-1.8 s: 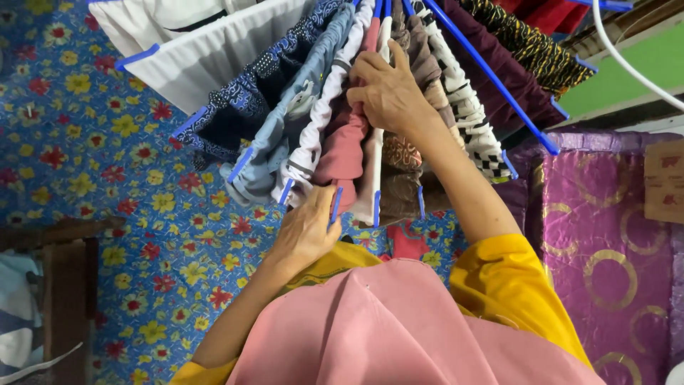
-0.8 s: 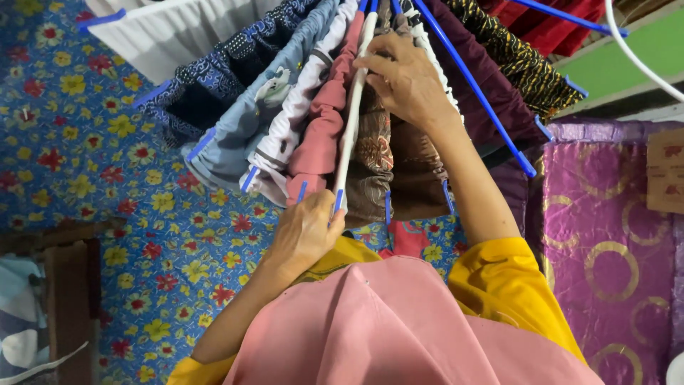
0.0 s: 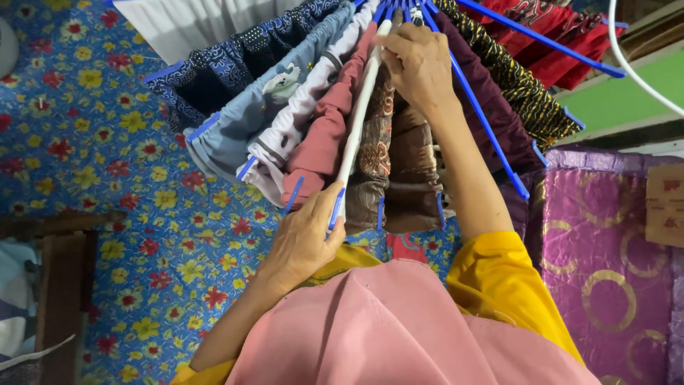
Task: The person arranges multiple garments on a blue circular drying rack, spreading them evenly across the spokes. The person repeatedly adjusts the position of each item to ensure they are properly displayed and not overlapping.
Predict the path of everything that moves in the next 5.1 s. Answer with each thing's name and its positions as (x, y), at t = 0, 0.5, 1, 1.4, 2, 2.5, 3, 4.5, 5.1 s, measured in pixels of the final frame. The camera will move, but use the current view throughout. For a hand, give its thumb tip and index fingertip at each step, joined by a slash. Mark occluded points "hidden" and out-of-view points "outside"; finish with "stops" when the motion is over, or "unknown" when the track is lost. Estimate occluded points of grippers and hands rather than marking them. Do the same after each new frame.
blue circular drying rack: (404, 13) (409, 16) (411, 32) (426, 74) (415, 85) (421, 84) (426, 70) (405, 55) (381, 17)
plain cream garment: (359, 118) (361, 122) (376, 128) (410, 167) (285, 79) stops
brown batik garment: (374, 144) (374, 144) (374, 144) (374, 144) (383, 146) (391, 164) (396, 158) (409, 160) (408, 144)
light blue garment: (254, 112) (254, 112) (254, 112) (254, 112) (254, 112) (254, 112) (254, 112) (285, 137) (310, 112)
left hand: (339, 222)/(338, 181) (337, 220)/(337, 182) (341, 228)/(340, 189) (380, 239)/(377, 212) (395, 179)/(389, 186) (401, 145)/(408, 143) (404, 117)/(407, 107) (257, 185)/(259, 173) (264, 199)/(261, 163)
right hand: (384, 52)/(376, 40) (368, 85)/(363, 74) (413, 113)/(407, 95) (415, 200)/(414, 187) (380, 237)/(390, 220) (395, 239)/(402, 226) (402, 237)/(408, 224) (396, 226)/(398, 217) (307, 181)/(311, 170)

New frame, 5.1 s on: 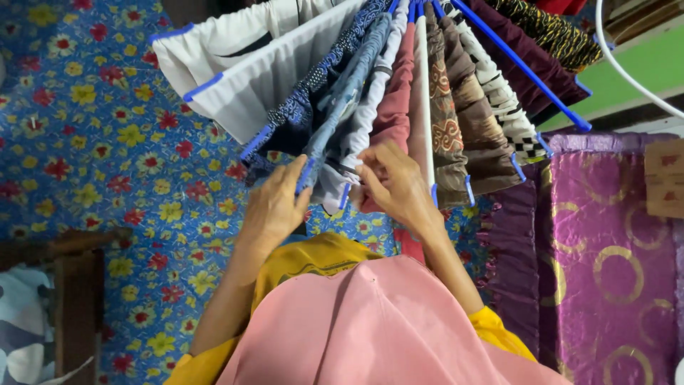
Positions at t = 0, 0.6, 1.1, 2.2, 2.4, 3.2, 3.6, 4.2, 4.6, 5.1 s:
blue circular drying rack: (419, 9) (388, 14) outside outside outside (424, 3) outside outside outside outside
light blue garment: (342, 107) (326, 112) (335, 97) (344, 103) (341, 109) (322, 107) (301, 109) stops
navy patterned garment: (301, 102) (301, 102) (301, 102) (301, 102) (301, 102) (301, 102) (306, 94) (312, 80) (294, 87) (274, 107)
plain white garment: (267, 80) (267, 80) (267, 80) (267, 80) (267, 80) (267, 80) (267, 80) (267, 80) (267, 80) (282, 80)
left hand: (308, 192)/(304, 157) (315, 209)/(321, 165) (313, 217)/(326, 169) (321, 208)/(326, 162) (327, 213)/(335, 168) (268, 175)/(250, 140) (266, 170)/(266, 152) (272, 178)/(270, 156) (254, 157)/(242, 134) (228, 144)/(224, 123)
right hand: (358, 169)/(360, 158) (346, 140)/(332, 125) (391, 69)/(369, 49) (376, 93)/(360, 90) (371, 106)/(354, 103) (349, 105)/(343, 93) (347, 93)/(324, 76) (380, 43)/(366, 32) (345, 73)/(337, 52) (324, 76)/(309, 50)

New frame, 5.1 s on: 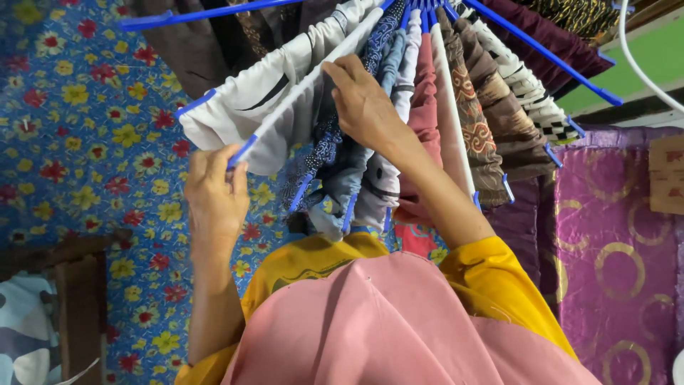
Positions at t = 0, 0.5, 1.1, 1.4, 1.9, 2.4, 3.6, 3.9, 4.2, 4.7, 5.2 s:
blue circular drying rack: (430, 4) (415, 5) (405, 9) (397, 27) (386, 45) (405, 48) (412, 41) (405, 26) (394, 17) (395, 16) (401, 5)
navy patterned garment: (324, 144) (324, 144) (324, 144) (324, 144) (344, 160) (399, 154) (433, 153) (394, 128) stops
plain white garment: (299, 102) (300, 110) (302, 119) (304, 129) (316, 128) (413, 188) stops
white garment with black stripes: (262, 91) (262, 91) (262, 91) (262, 91) (262, 91) (262, 91) (262, 91) (262, 91) (320, 163) (378, 182) (378, 182)
dark brown patterned garment: (230, 43) (230, 43) (230, 43) (230, 43) (230, 43) (230, 43) (230, 43) (263, 116) (257, 117) (262, 129) (299, 135)
left hand: (243, 166)/(239, 146) (251, 174)/(248, 155) (272, 188)/(253, 156) (279, 196)/(263, 160) (293, 201)/(280, 166) (374, 194)/(372, 166) (289, 184)/(282, 172) (189, 164)/(181, 151) (209, 165)/(190, 138) (247, 182)/(242, 170) (274, 200)/(267, 191)
right hand: (339, 92)/(324, 65) (370, 51)/(353, 30) (325, 97)/(319, 82) (342, 122)/(332, 105) (338, 232)/(357, 178) (354, 235)/(375, 194) (384, 206)/(385, 184) (368, 188)/(367, 166) (330, 142)/(326, 123) (315, 102)/(301, 86) (352, 80)/(345, 81)

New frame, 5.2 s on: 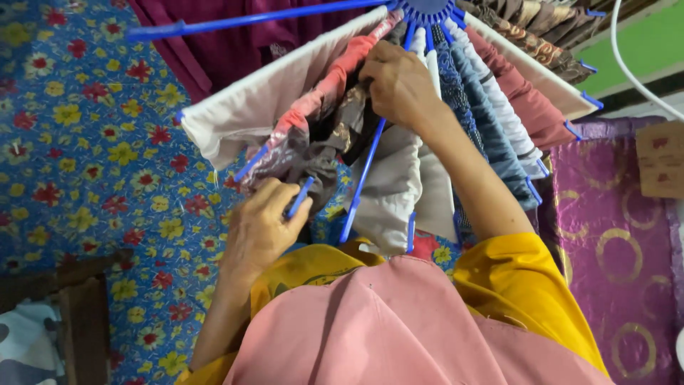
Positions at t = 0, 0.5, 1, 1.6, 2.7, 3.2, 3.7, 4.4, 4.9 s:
blue circular drying rack: (427, 6) outside outside outside outside outside outside outside outside
dark brown patterned garment: (340, 134) (347, 159) stops
coral patterned garment: (310, 107) (330, 111) (321, 119) (316, 137) (395, 69) stops
off-white cloth: (262, 96) (262, 96) (262, 96) (248, 128) (276, 136) (356, 163) stops
maroon printed garment: (235, 43) (235, 43) (235, 43) (235, 43) (235, 43) (221, 108) (228, 110) (219, 109) (247, 126)
left hand: (304, 200)/(298, 192) (272, 193)/(249, 166) (270, 196)/(266, 182) (247, 188)/(223, 163) (208, 175)/(192, 159) (193, 138)/(182, 122) (200, 142)/(190, 129) (215, 164)/(204, 147) (203, 161)/(190, 143)
right hand: (370, 81)/(363, 82) (395, 61)/(384, 48) (380, 63)/(357, 59) (360, 75)/(360, 79) (331, 81)/(317, 77) (288, 64)/(276, 59) (338, 39)/(333, 25) (311, 73)/(297, 59) (316, 79)/(308, 74)

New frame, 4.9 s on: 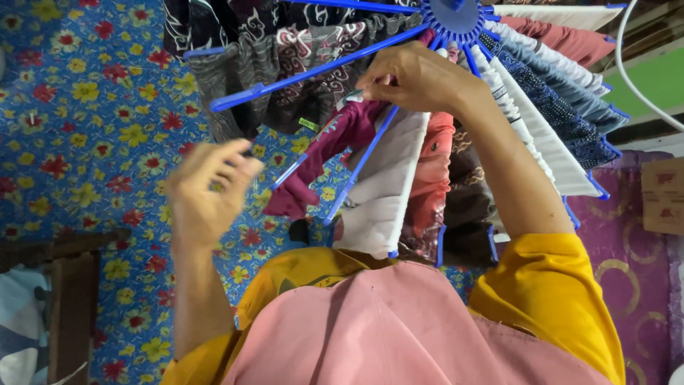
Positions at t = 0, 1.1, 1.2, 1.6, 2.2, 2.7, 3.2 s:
blue circular drying rack: (454, 13) (459, 14) (455, 14) (450, 10) (439, 13) (429, 22) (431, 22)
maroon printed garment: (337, 139) (357, 169) stops
gray batik garment: (299, 70) (318, 98) (323, 100) (316, 107) (315, 112) (317, 104) (326, 112)
left hand: (258, 162)/(248, 143) (249, 127)/(245, 112) (251, 130)/(248, 114) (259, 141)/(255, 126) (263, 147)/(258, 133) (264, 150)/(258, 133) (218, 136)/(210, 118)
right hand: (372, 91)/(363, 86) (415, 39)/(393, 26) (401, 48)/(380, 41) (371, 81)/(354, 60) (358, 83)/(340, 78) (384, 124)/(375, 112) (392, 122)/(383, 112)

